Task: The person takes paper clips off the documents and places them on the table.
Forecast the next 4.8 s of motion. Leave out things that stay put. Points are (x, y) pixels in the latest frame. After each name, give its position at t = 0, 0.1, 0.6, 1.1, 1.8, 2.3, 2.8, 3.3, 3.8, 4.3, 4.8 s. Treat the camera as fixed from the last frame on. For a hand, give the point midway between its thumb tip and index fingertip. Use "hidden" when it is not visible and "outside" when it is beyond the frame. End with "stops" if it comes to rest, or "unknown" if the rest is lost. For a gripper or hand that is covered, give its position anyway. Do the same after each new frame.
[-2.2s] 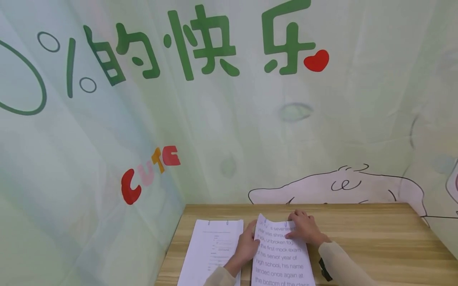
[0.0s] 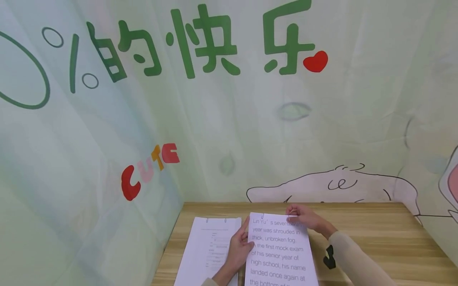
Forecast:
small paper clip: (290, 215) (290, 215) (289, 215) (289, 215) (290, 214) (290, 212) (289, 211) (291, 210) (296, 207) (300, 208) (310, 217)
right hand: (277, 216) (277, 215) (276, 215) (276, 216) (276, 214) (276, 212) (276, 212) (277, 211) (283, 206) (288, 206) (299, 215)

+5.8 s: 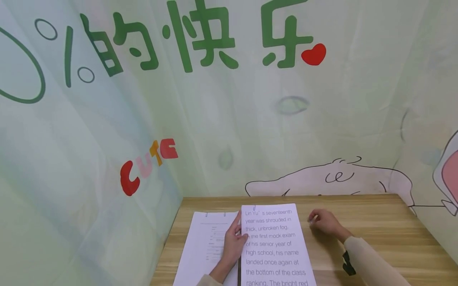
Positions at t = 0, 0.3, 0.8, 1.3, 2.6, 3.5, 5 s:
right hand: (300, 221) (301, 222) (300, 223) (300, 222) (297, 217) (280, 196) (257, 206)

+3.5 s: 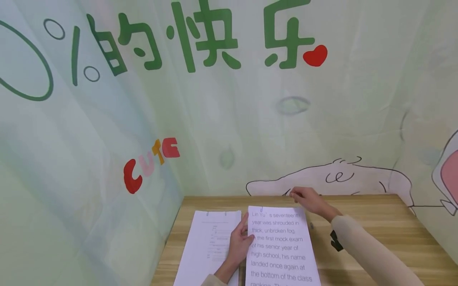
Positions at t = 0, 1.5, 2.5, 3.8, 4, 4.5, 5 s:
right hand: (281, 195) (258, 205) (255, 209) (257, 210) (256, 209) (255, 207) (255, 206)

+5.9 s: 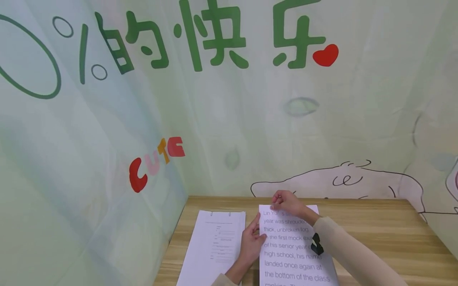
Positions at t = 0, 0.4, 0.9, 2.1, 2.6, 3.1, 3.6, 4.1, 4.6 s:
large-print paper document: (294, 246) (295, 247) (294, 248) (288, 248) (286, 248) (286, 248) (280, 248) stops
small paper clip: (273, 205) (276, 202) (284, 195) (303, 197) (314, 202) (321, 207) (324, 213) (326, 219) (324, 223)
left hand: (254, 222) (255, 222) (255, 224) (250, 224) (248, 224) (247, 223) (244, 223) stops
right hand: (263, 203) (265, 200) (272, 194) (292, 197) (302, 201) (311, 206) (313, 211) (316, 218) (315, 221)

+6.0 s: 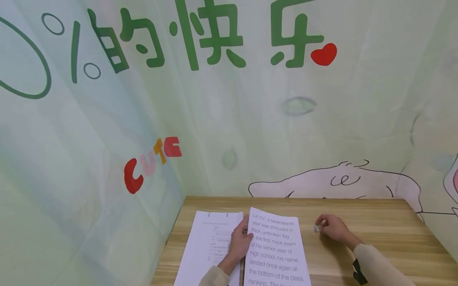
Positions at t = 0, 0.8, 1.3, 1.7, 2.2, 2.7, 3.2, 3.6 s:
left hand: (242, 223) (242, 224) (241, 224) (241, 224) (239, 224) (228, 221) (209, 227) (198, 229)

